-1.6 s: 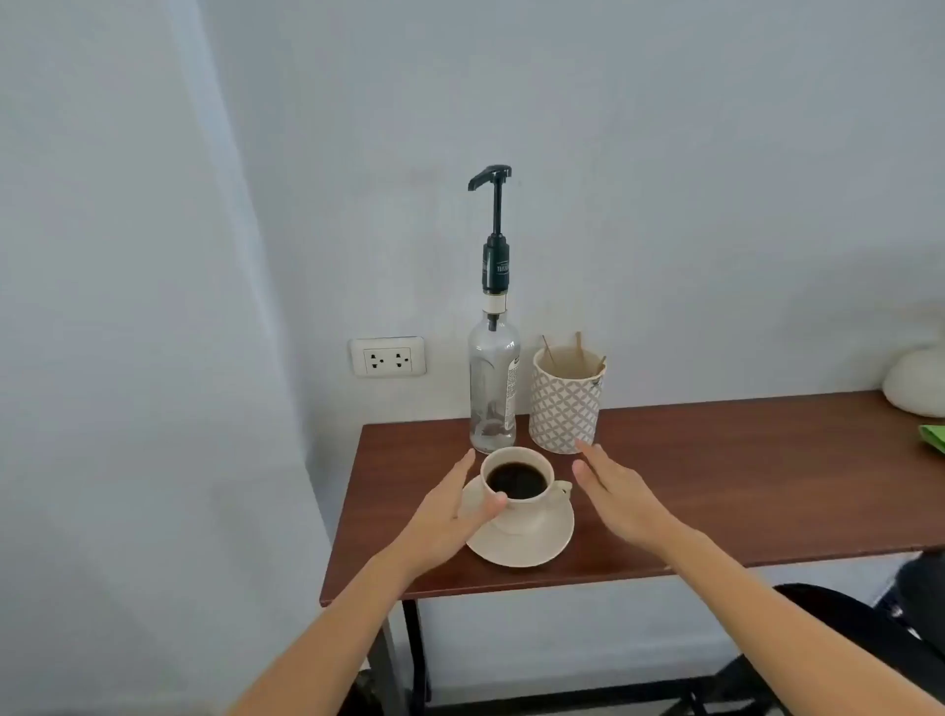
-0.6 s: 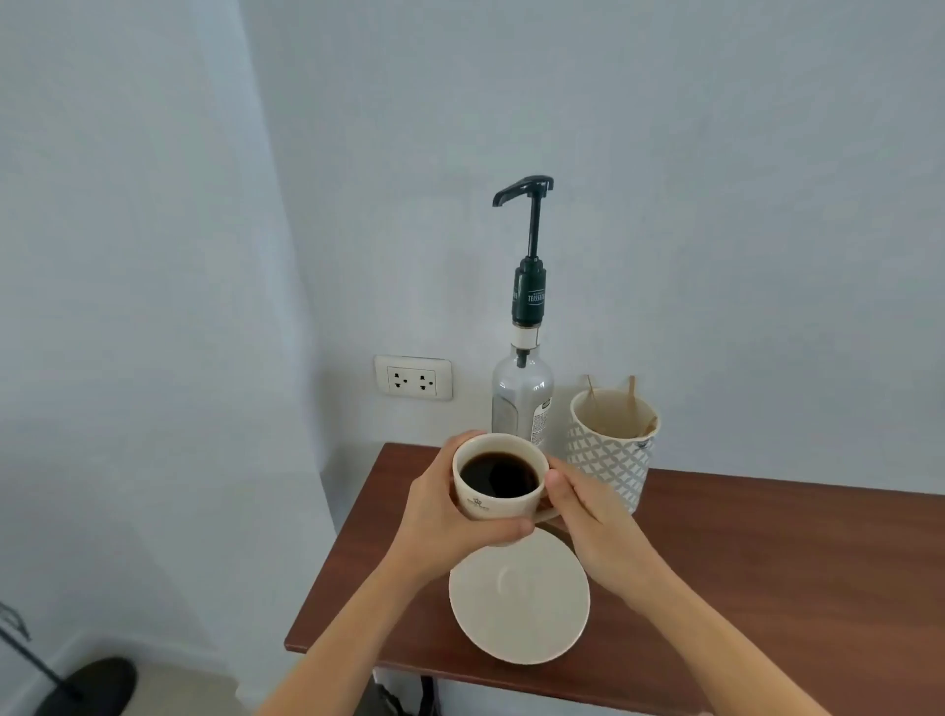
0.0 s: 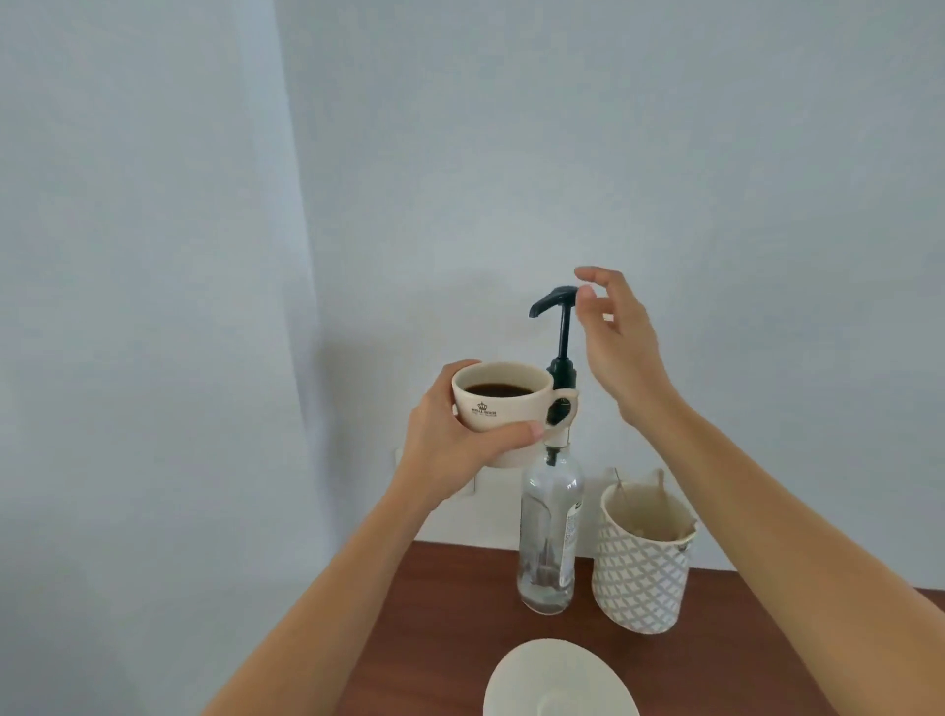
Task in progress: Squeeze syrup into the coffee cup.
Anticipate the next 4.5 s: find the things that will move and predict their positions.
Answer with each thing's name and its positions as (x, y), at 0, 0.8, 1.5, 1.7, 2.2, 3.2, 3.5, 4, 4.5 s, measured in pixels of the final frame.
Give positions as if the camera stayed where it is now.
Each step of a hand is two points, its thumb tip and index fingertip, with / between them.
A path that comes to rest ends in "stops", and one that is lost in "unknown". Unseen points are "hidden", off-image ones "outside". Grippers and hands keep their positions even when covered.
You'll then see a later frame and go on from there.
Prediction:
white coffee cup: (503, 412) (513, 374) (511, 378) (511, 379) (513, 382) stops
left hand: (539, 435)/(494, 371) (550, 392)/(505, 332) (548, 395)/(502, 337) (542, 395)/(500, 338) (543, 397)/(500, 342) (548, 390)/(506, 339) (547, 390)/(505, 339) (550, 392)/(505, 340) (555, 393)/(508, 340)
right hand: (587, 285)/(572, 273) (551, 292)/(545, 303) (556, 289)/(546, 302) (555, 290)/(545, 304) (555, 296)/(545, 310) (557, 287)/(545, 303) (555, 291)/(543, 304) stops

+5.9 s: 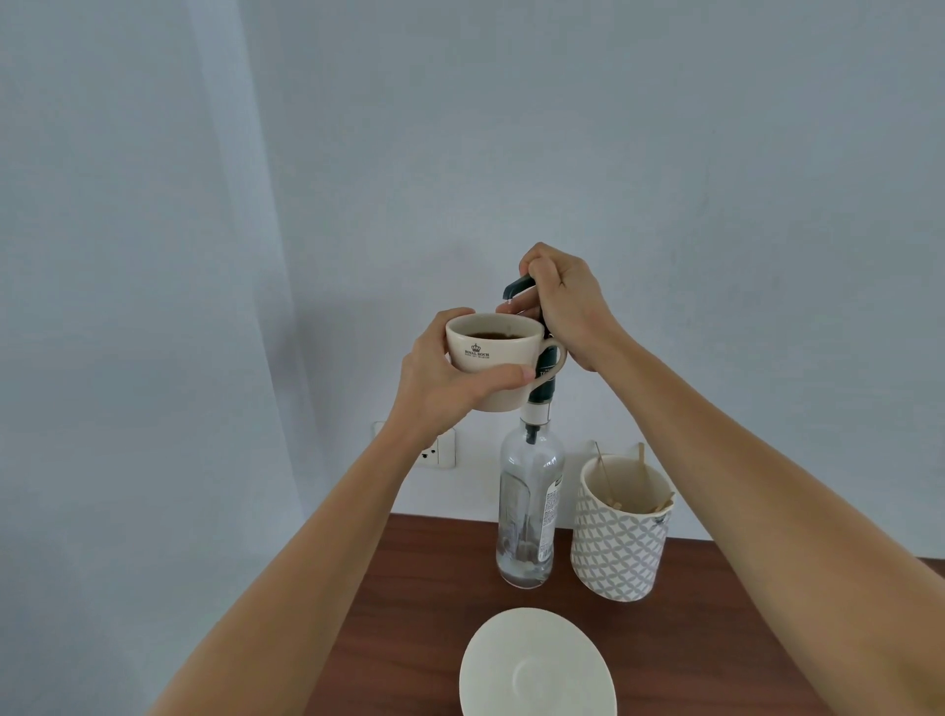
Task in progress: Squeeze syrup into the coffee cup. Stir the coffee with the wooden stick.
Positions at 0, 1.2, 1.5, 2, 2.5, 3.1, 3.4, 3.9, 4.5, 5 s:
white coffee cup: (495, 359) (500, 353) (500, 353) (500, 356) (500, 358) (501, 359) (500, 355) (510, 397) (534, 555) (540, 639)
left hand: (530, 370)/(486, 317) (536, 362)/(489, 309) (536, 364)/(490, 311) (536, 367)/(490, 314) (533, 371)/(490, 317) (533, 373)/(491, 319) (532, 369)/(490, 316) (548, 426)/(498, 351) (566, 623)/(519, 520) outside/(528, 593)
right hand: (539, 272)/(521, 285) (539, 261)/(522, 275) (541, 263)/(524, 279) (541, 266)/(523, 281) (540, 267)/(524, 285) (540, 268)/(524, 288) (542, 253)/(523, 271) (581, 339)/(545, 345) (589, 527)/(556, 509) (588, 603)/(552, 585)

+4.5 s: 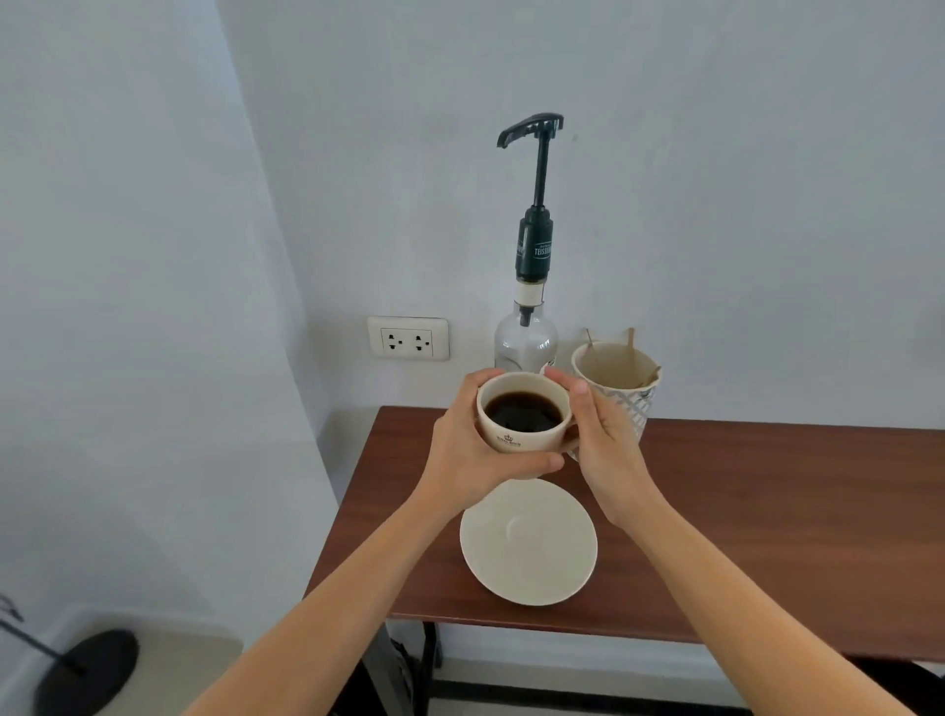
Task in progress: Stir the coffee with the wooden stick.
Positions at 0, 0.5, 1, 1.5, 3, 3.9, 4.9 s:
white coffee cup: (524, 415) (529, 486) (528, 499) stops
wooden stir stick: (651, 376) (651, 376) (651, 376) (651, 376) (584, 465) (565, 478) (556, 450)
left hand: (553, 469)/(510, 385) (565, 545)/(519, 450) (570, 554)/(523, 450) (566, 545)/(524, 454) (558, 546)/(517, 458) (565, 550)/(518, 448) (564, 549)/(520, 450)
right hand: (576, 386)/(545, 374) (573, 455)/(540, 443) (584, 452)/(568, 434) (647, 339)/(645, 338) (566, 457)/(564, 474) (551, 470)/(552, 488) (542, 443)/(541, 455)

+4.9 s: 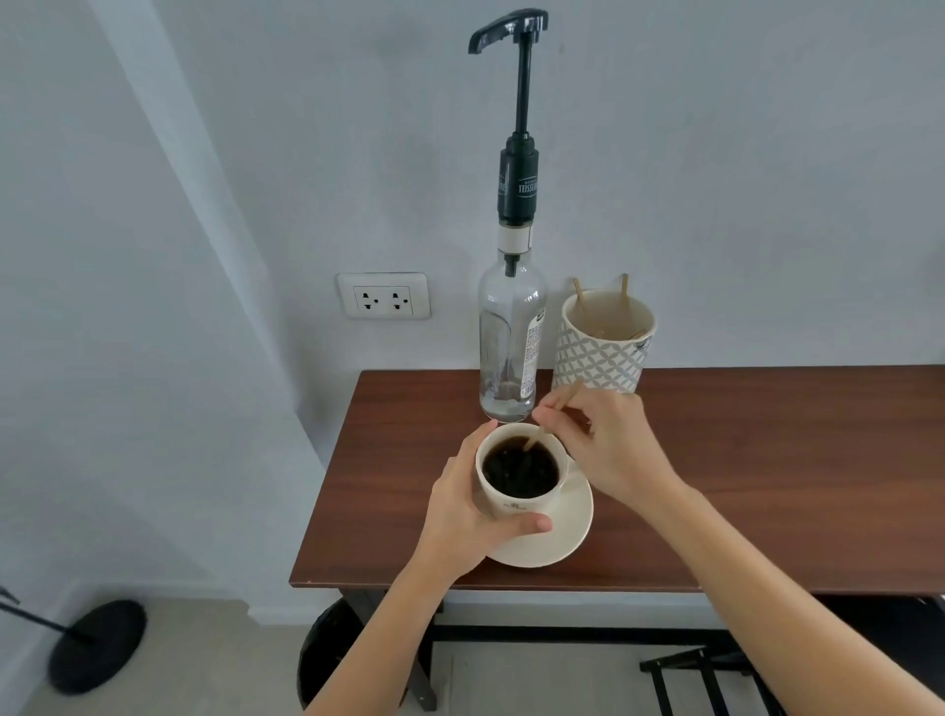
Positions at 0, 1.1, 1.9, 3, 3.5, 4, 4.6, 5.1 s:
wooden stir stick: (551, 418) (542, 441) (544, 436) (557, 429) (541, 436) (551, 414) (565, 431) (541, 429)
right hand: (537, 412)/(536, 424) (528, 438)/(523, 448) (534, 431)/(533, 447) (543, 416)/(546, 435) (529, 429)/(531, 445) (537, 410)/(536, 425) (549, 424)/(551, 440) (527, 426)/(529, 444)

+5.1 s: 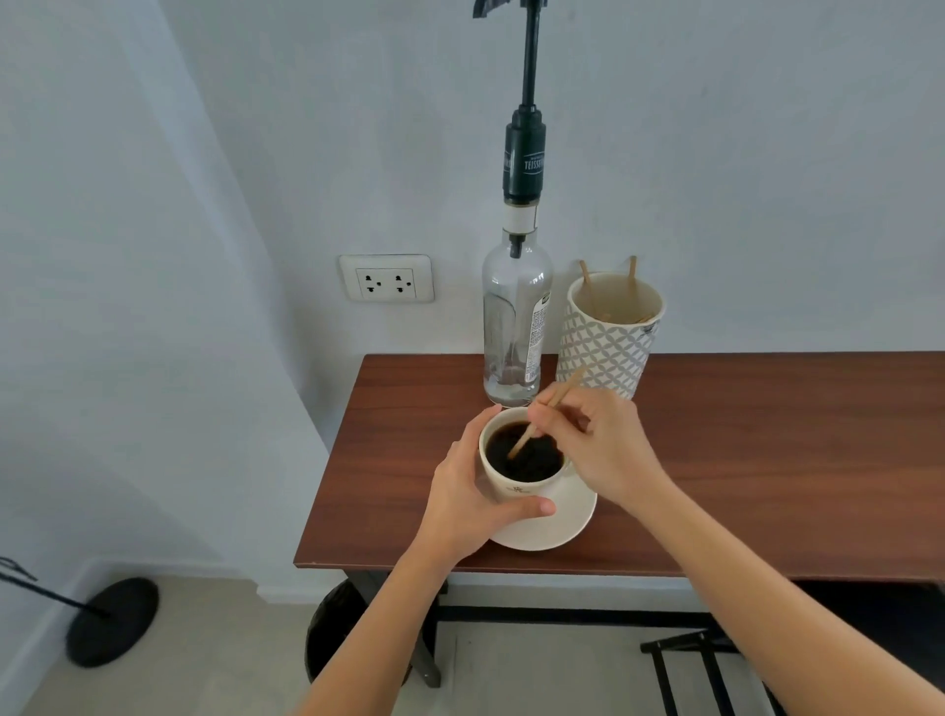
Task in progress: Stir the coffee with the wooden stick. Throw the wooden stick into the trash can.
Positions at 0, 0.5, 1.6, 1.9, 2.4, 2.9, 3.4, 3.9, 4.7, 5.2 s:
wooden stir stick: (545, 413) (559, 394) (544, 406) (560, 414) (554, 403) (582, 390) (580, 410) (554, 409) (613, 365) (388, 385)
left hand: (563, 503)/(515, 404) (563, 502)/(516, 405) (562, 504)/(516, 406) (561, 505)/(515, 405) (562, 504)/(514, 405) (560, 505)/(514, 404) (560, 503)/(511, 403) (554, 502)/(505, 408) (554, 508)/(505, 407) (192, 425)/(194, 398)
right hand: (531, 410)/(532, 428) (545, 389)/(543, 406) (531, 400)/(534, 421) (546, 406)/(547, 422) (541, 399)/(537, 413) (568, 383)/(565, 399) (563, 402)/(562, 416) (541, 404)/(538, 419) (607, 345)/(596, 364) (389, 360)/(373, 381)

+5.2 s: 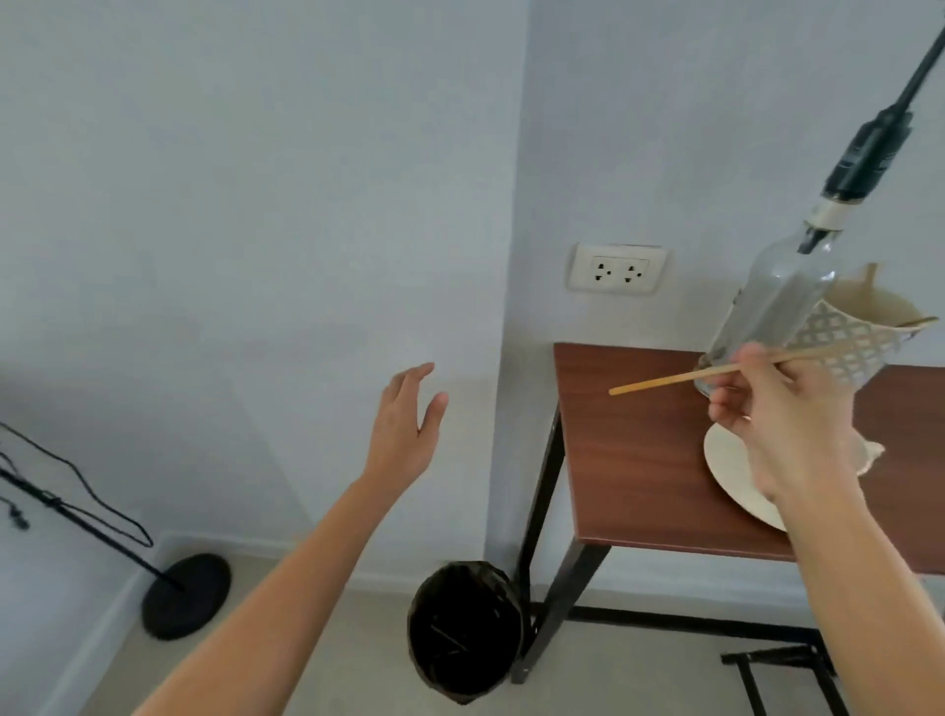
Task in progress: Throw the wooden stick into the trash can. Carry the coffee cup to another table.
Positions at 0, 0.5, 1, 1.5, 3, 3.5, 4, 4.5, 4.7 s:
white coffee cup: (856, 452) (856, 452) (856, 452) (856, 452) (822, 509) (839, 532) (862, 640) hidden hidden
white saucer: (746, 472) (746, 472) (746, 472) (746, 472) (779, 554) (796, 576) (771, 657) outside hidden
wooden stir stick: (746, 366) (465, 504) hidden hidden hidden hidden hidden hidden hidden
left hand: (437, 397)/(428, 371) (400, 406)/(394, 364) (403, 411)/(393, 363) (546, 390)/(526, 344) (754, 526)/(752, 491) (768, 566)/(757, 513) outside/(752, 646) unknown
right hand: (745, 341)/(727, 361) (460, 489)/(459, 500) (473, 478)/(473, 478) (672, 431)/(659, 429) (855, 581)/(884, 515) (883, 615)/(881, 526) (909, 715)/(847, 572) outside unknown

